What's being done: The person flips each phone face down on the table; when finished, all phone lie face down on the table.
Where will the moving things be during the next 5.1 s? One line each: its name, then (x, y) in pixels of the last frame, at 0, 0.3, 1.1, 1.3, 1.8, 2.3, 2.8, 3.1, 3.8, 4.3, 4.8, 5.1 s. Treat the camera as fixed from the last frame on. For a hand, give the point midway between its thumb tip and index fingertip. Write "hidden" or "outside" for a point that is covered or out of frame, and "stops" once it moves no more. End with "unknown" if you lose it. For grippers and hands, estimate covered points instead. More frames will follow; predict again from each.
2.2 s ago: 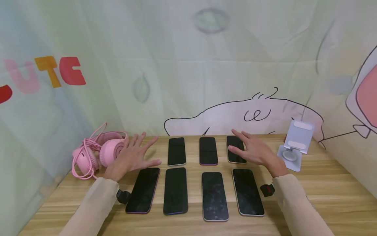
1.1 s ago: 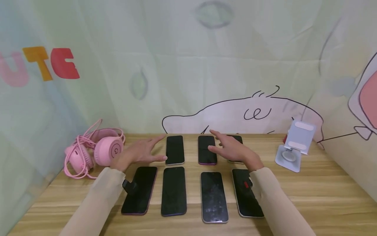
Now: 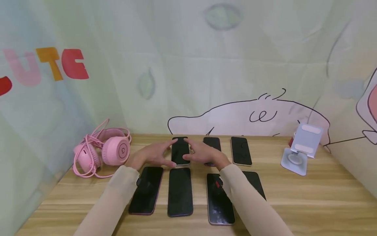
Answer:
left hand: (171, 151) (170, 151) (169, 152) (169, 152) (170, 149) (169, 146) (171, 141) (172, 140) (173, 141) (174, 142) (176, 145) (177, 147)

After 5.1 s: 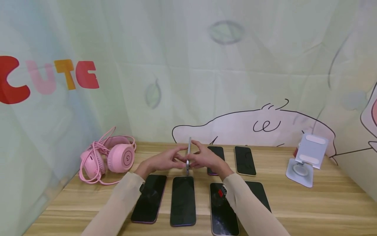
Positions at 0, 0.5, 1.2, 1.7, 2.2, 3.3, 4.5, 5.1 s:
left hand: (181, 155) (181, 155) (177, 159) (177, 163) (176, 163) (175, 163) (193, 161) (199, 163)
right hand: (182, 147) (183, 147) (182, 154) (182, 156) (182, 162) (185, 162) (203, 159) (205, 158)

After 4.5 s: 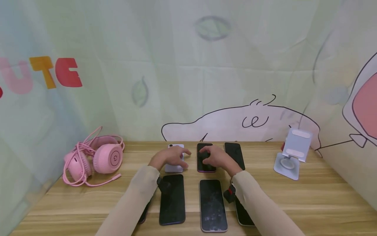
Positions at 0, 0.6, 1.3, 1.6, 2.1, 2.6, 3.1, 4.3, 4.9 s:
left hand: (183, 160) (189, 161) (190, 162) (191, 161) (191, 159) (190, 155) (192, 152) (195, 151) (198, 154)
right hand: (193, 157) (195, 156) (199, 156) (196, 156) (194, 155) (194, 152) (195, 148) (199, 145) (203, 144)

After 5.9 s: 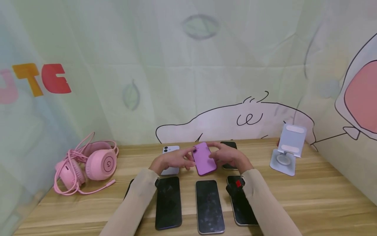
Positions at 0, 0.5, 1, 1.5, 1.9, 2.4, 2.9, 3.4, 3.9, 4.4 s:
left hand: (189, 155) (188, 162) (190, 163) (189, 162) (188, 163) (188, 163) (192, 162) (201, 161) (207, 160) (211, 160)
right hand: (201, 149) (201, 151) (199, 154) (199, 159) (201, 158) (202, 157) (205, 155) (210, 153) (216, 149) (219, 149)

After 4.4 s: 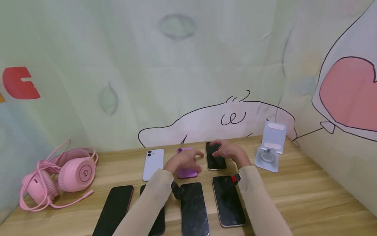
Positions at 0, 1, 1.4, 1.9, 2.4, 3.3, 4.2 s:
left hand: (196, 162) (198, 163) (198, 163) (198, 163) (198, 159) (202, 150) (205, 153)

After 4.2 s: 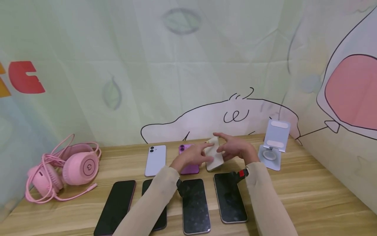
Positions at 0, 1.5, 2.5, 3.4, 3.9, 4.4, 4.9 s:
left hand: (207, 150) (208, 158) (208, 158) (208, 159) (208, 157) (207, 156) (205, 154)
right hand: (208, 140) (212, 152) (212, 153) (210, 151) (207, 151) (204, 151) (200, 149)

